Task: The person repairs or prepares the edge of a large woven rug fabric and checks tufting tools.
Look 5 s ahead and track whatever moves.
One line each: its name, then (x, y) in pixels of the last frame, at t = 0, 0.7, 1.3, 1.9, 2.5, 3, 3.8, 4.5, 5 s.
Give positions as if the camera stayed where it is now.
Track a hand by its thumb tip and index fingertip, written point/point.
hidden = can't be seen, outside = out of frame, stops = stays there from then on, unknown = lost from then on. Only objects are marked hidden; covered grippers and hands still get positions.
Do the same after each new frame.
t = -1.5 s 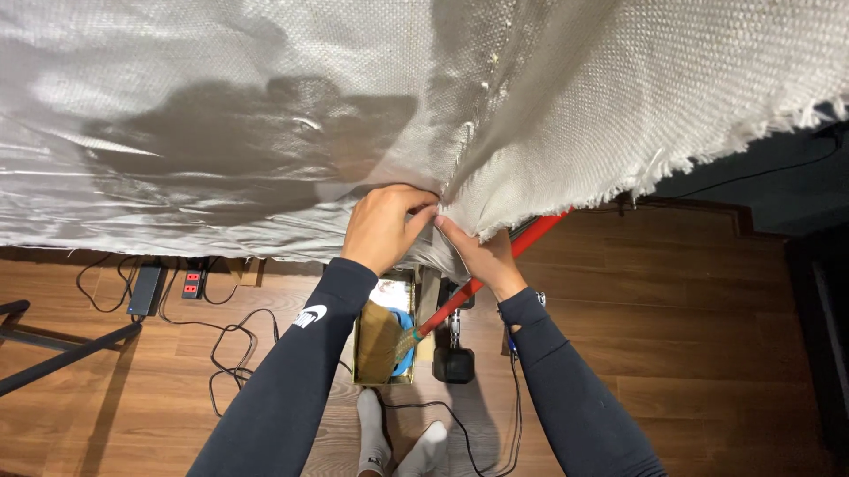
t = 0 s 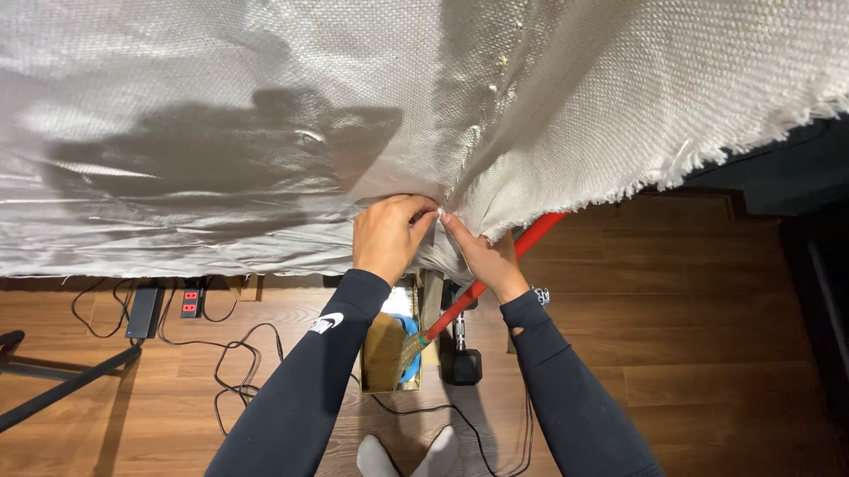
left hand: (434, 213)/(432, 207) (425, 226)/(439, 212) (433, 224)/(440, 209) (436, 222)/(429, 214) (431, 228)/(434, 216) (419, 223)/(435, 213) (426, 225)/(427, 211) (425, 223)/(422, 215) (424, 235)/(434, 220)
right hand: (444, 220)/(449, 212) (445, 228)/(442, 223) (451, 225)/(451, 244) (451, 228)/(456, 262) (446, 229)/(445, 233) (442, 236)/(444, 239) (440, 228)/(440, 226) (439, 244)/(438, 232) (442, 237)/(446, 256)

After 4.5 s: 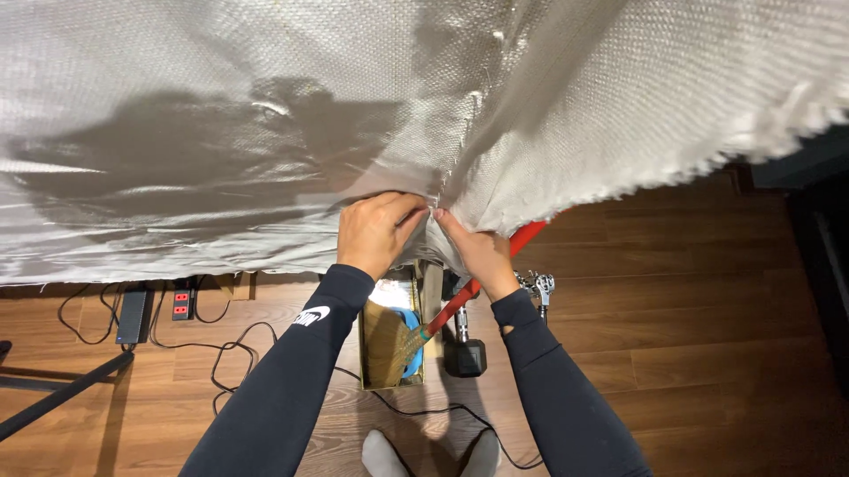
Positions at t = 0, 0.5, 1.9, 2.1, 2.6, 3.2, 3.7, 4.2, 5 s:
right hand: (439, 233)/(438, 220) (442, 225)/(447, 245) (439, 224)/(443, 215) (438, 221)/(440, 213) (438, 231)/(444, 238) (439, 226)/(446, 211) (442, 220)/(448, 220) (439, 222)/(446, 219) (441, 218)/(440, 216)

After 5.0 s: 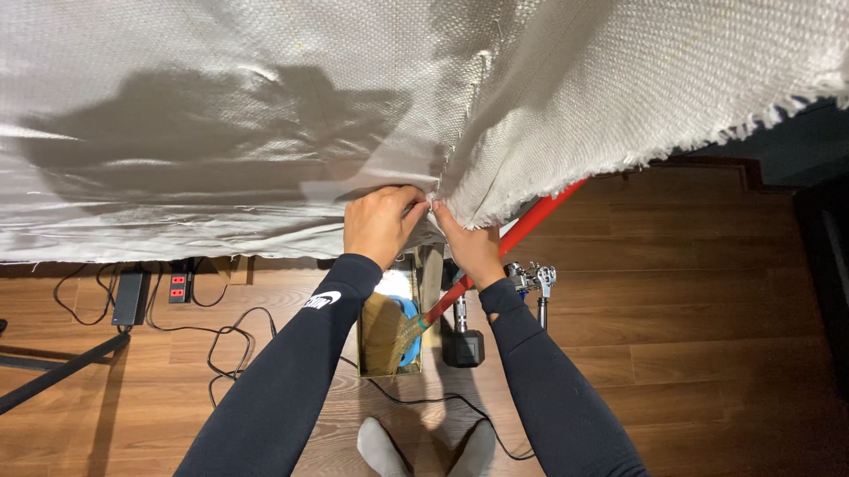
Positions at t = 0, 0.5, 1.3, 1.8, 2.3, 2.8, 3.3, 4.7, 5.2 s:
right hand: (437, 208)/(437, 206) (435, 211)/(438, 208) (435, 215)/(435, 209) (433, 212)/(436, 201) (434, 212)/(439, 216) (432, 211)/(438, 216) (434, 211)/(438, 207) (430, 207)/(438, 204) (427, 223)/(425, 219)

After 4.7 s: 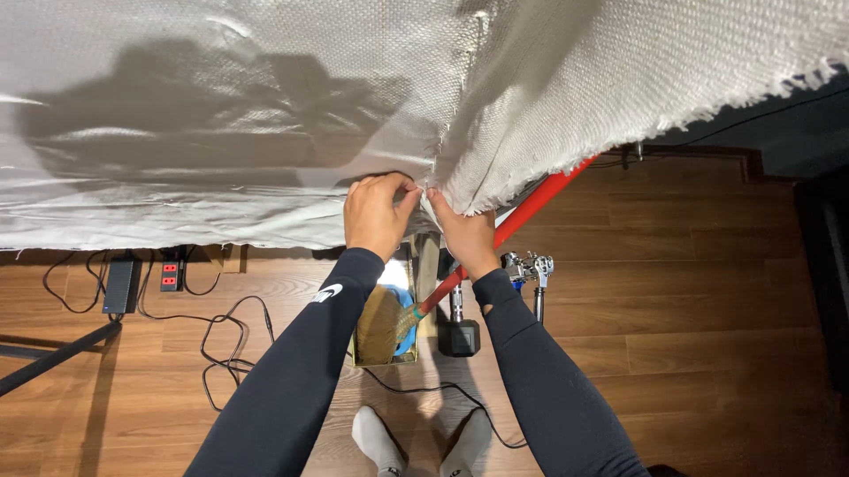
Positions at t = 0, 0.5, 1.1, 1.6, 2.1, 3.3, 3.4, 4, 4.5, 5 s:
large white woven rug fabric: (387, 110) (383, 104) (384, 106) (378, 108) (382, 105) (377, 104) (378, 106) stops
left hand: (418, 191)/(409, 191) (417, 202)/(417, 188) (411, 199)/(414, 187) (413, 197)/(410, 189) (410, 196)/(403, 191) (414, 198)/(410, 193) (414, 197)/(410, 192) (409, 200)/(407, 197) (409, 199)/(406, 198) (408, 209)/(414, 196)
right hand: (432, 193)/(441, 190) (428, 209)/(426, 205) (424, 204)/(439, 227) (421, 198)/(426, 200) (421, 197)/(432, 196) (426, 202)/(431, 210) (426, 202)/(436, 224) (419, 206)/(428, 216) (421, 200)/(426, 217) (418, 212)/(426, 209)

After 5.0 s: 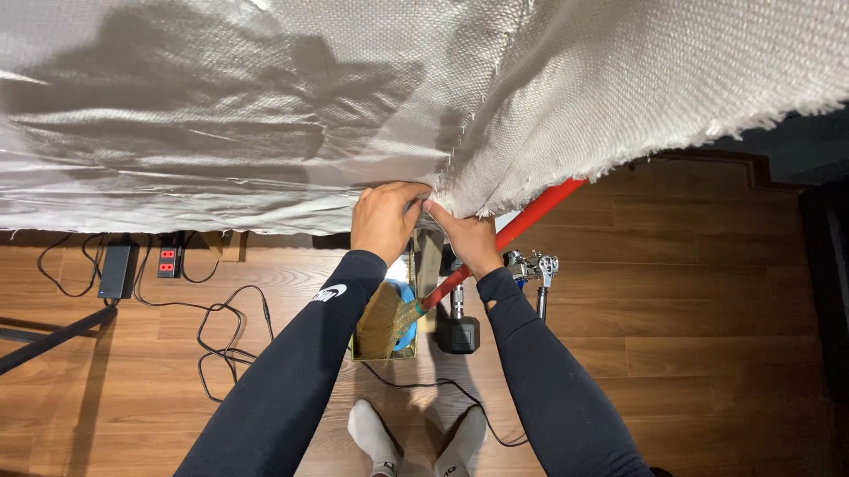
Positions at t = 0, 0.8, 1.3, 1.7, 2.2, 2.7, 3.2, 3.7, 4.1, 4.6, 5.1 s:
large white woven rug fabric: (391, 102) (390, 100) (386, 99) (382, 97) (375, 96) (367, 99) (364, 101) (370, 102) (379, 101) (381, 91) (336, 59)
left hand: (419, 202)/(426, 190) (408, 210)/(428, 186) (408, 210)/(424, 185) (411, 218)/(411, 190) (409, 205)/(400, 193) (413, 195)/(406, 194) (406, 195)/(399, 196) (403, 193)/(401, 191) (410, 209)/(412, 189) (398, 210)/(397, 186) (405, 201)/(412, 177)
right hand: (429, 206)/(437, 204) (431, 203)/(437, 202) (428, 202)/(435, 206) (428, 200)/(437, 198) (427, 198)/(435, 194) (422, 197)/(429, 187) (414, 197)/(420, 193) (420, 192)/(425, 191) (426, 207)/(437, 191) (460, 203)/(488, 192) (415, 198)/(435, 181)

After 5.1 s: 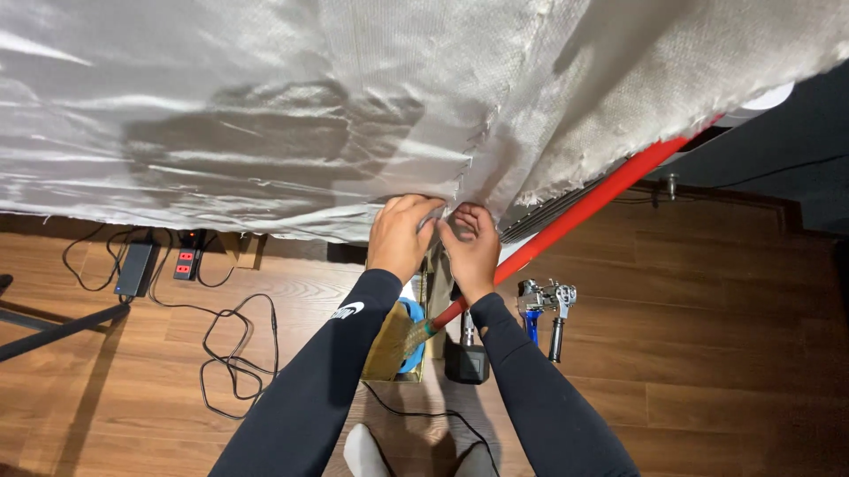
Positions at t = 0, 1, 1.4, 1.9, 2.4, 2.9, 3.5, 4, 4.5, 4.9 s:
large white woven rug fabric: (385, 106) (345, 43) (323, 55) (282, 66) (247, 63) (255, 67) (265, 76) (265, 81) (272, 83) (277, 85)
left hand: (433, 222)/(440, 202) (439, 167)/(438, 150) (424, 160)/(427, 143) (392, 176)/(406, 143) (374, 184)/(383, 142) (386, 187)/(396, 148) (389, 183)/(403, 150) (394, 180)/(402, 151) (400, 182)/(402, 167) (398, 175)/(403, 161)
right hand: (440, 222)/(459, 208) (434, 175)/(447, 161) (426, 166)/(443, 155) (419, 159)/(433, 146) (406, 161)/(423, 149) (409, 160)/(429, 149) (411, 177)/(422, 169) (419, 181)/(419, 167) (420, 169)/(425, 158) (422, 169)/(427, 159)

